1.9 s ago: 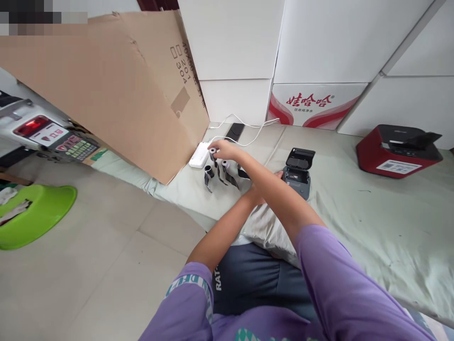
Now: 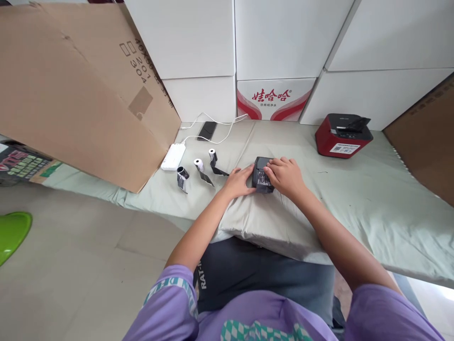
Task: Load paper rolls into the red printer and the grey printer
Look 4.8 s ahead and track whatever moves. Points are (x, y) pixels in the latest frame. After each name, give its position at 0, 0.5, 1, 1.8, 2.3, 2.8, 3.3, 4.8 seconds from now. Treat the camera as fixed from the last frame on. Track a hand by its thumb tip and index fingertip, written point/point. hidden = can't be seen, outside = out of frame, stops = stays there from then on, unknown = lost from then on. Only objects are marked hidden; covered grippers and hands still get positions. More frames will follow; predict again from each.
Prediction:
grey portable printer: (263, 174) (266, 175) (269, 174) (352, 177) (346, 176) stops
red printer: (343, 135) (343, 135) (343, 135) (343, 135) (344, 136) (272, 157) (264, 165) (263, 166)
left hand: (255, 188)/(258, 164) (255, 188)/(256, 163) (253, 187)/(256, 164) (333, 194)/(330, 167) (336, 130)/(337, 131) (254, 159)/(257, 164) (249, 165)/(249, 161) (229, 143)/(225, 131)
right hand: (265, 167)/(265, 172) (266, 168)/(264, 172) (278, 165)/(271, 159) (376, 163)/(360, 161) (344, 145)/(348, 133) (275, 176)/(281, 156) (268, 184)/(277, 162) (286, 172)/(277, 165)

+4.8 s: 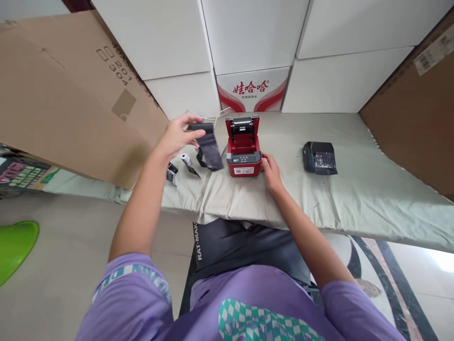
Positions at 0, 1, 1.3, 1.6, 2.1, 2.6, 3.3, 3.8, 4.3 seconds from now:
black paper roll: (201, 131) (173, 159) (175, 158) (176, 158) stops
white paper roll with black tail: (199, 152) (199, 152) (199, 152) (198, 150) (206, 131) (241, 141) (242, 152) (244, 155) hidden
left hand: (205, 134)/(202, 124) (176, 157)/(175, 150) (178, 154)/(176, 143) (199, 152)/(202, 143) (208, 120)/(209, 116) (242, 147)/(242, 138) (248, 153)/(244, 153) (245, 121)/(244, 125) (245, 139)/(241, 151)

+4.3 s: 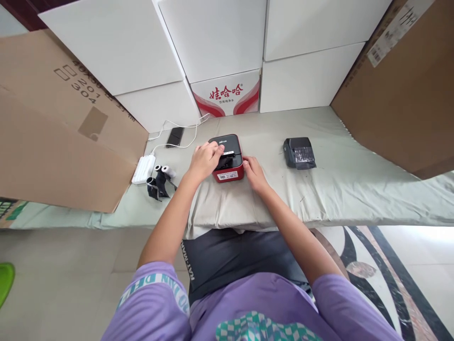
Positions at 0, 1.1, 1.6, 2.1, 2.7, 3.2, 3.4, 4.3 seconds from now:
grey portable printer: (299, 152) (299, 152) (301, 154) (240, 159) (227, 166) stops
red printer: (227, 158) (287, 112) (290, 114) stops
left hand: (224, 144)/(223, 155) (273, 110)/(277, 101) (289, 142)/(286, 133) (235, 159)/(230, 146) (227, 175)/(219, 160) (232, 185)/(221, 159) (233, 185)/(222, 160) (221, 169)/(220, 161)
right hand: (244, 159)/(238, 158) (289, 123)/(296, 104) (316, 130)/(304, 132) (249, 141)/(244, 139) (235, 150)/(236, 147) (235, 149)/(235, 147) (235, 150)/(234, 147) (233, 147)/(230, 142)

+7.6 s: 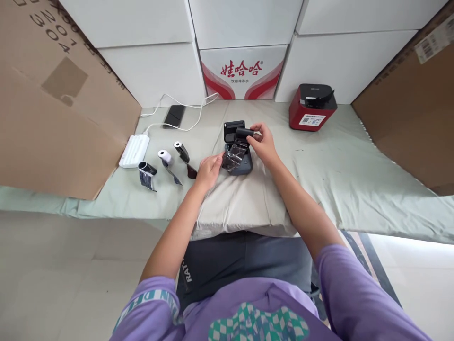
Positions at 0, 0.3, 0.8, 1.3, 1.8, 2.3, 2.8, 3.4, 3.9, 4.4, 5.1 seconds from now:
grey portable printer: (238, 153) (238, 153) (238, 153) (238, 153) (238, 153) (238, 153) (236, 154) (237, 159) (241, 158) (325, 154) (325, 154)
black paper roll: (246, 135) (263, 129) (243, 140) (238, 139) (234, 138) (237, 150) (238, 151) hidden hidden hidden hidden
left hand: (220, 155)/(228, 154) (219, 155)/(227, 154) (218, 155)/(226, 154) (219, 155)/(227, 154) (219, 154)/(227, 153) (220, 156)/(227, 153) (219, 155)/(226, 152) (227, 160)/(231, 150) (241, 178)/(233, 146) (317, 174)/(311, 142) (312, 95)/(308, 99)
right hand: (245, 134)/(247, 128) (264, 111)/(254, 118) (253, 126)/(246, 136) (231, 134)/(244, 127) (228, 133)/(237, 139) (227, 143)/(236, 141) (239, 126)/(236, 126) (241, 151)/(239, 139) (255, 138)/(249, 140) (355, 129)/(327, 137) (316, 124)/(317, 115)

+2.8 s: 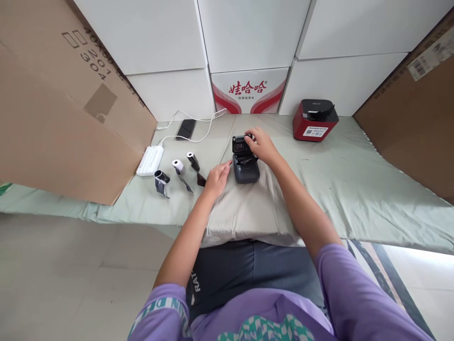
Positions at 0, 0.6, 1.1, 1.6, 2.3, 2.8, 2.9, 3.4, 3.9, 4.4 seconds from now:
grey portable printer: (245, 163) (246, 167) (249, 167) (330, 164) stops
red printer: (314, 120) (314, 120) (314, 120) (314, 120) (316, 120) (273, 136) (264, 149) (253, 161) stops
left hand: (228, 164)/(234, 162) (236, 168)/(239, 160) (248, 186)/(241, 156) (324, 182)/(315, 151) (314, 109)/(311, 112) unknown
right hand: (247, 138)/(244, 137) (248, 160)/(246, 149) (262, 149)/(256, 150) (358, 140)/(331, 147) (320, 135)/(321, 127) (284, 158)/(281, 142) (275, 169)/(273, 150) (263, 179)/(264, 160) (275, 155)/(267, 150) (273, 155)/(266, 150)

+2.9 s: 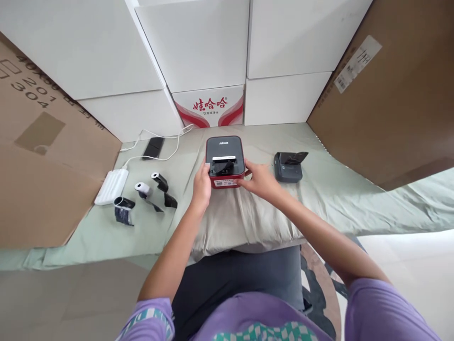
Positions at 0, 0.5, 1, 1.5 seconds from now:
red printer: (225, 162) (217, 175) stops
left hand: (209, 162)/(215, 158) (202, 179)/(202, 173) stops
right hand: (238, 180)/(235, 162) (228, 191)/(228, 172) (237, 166)/(232, 161) (236, 167)/(231, 162)

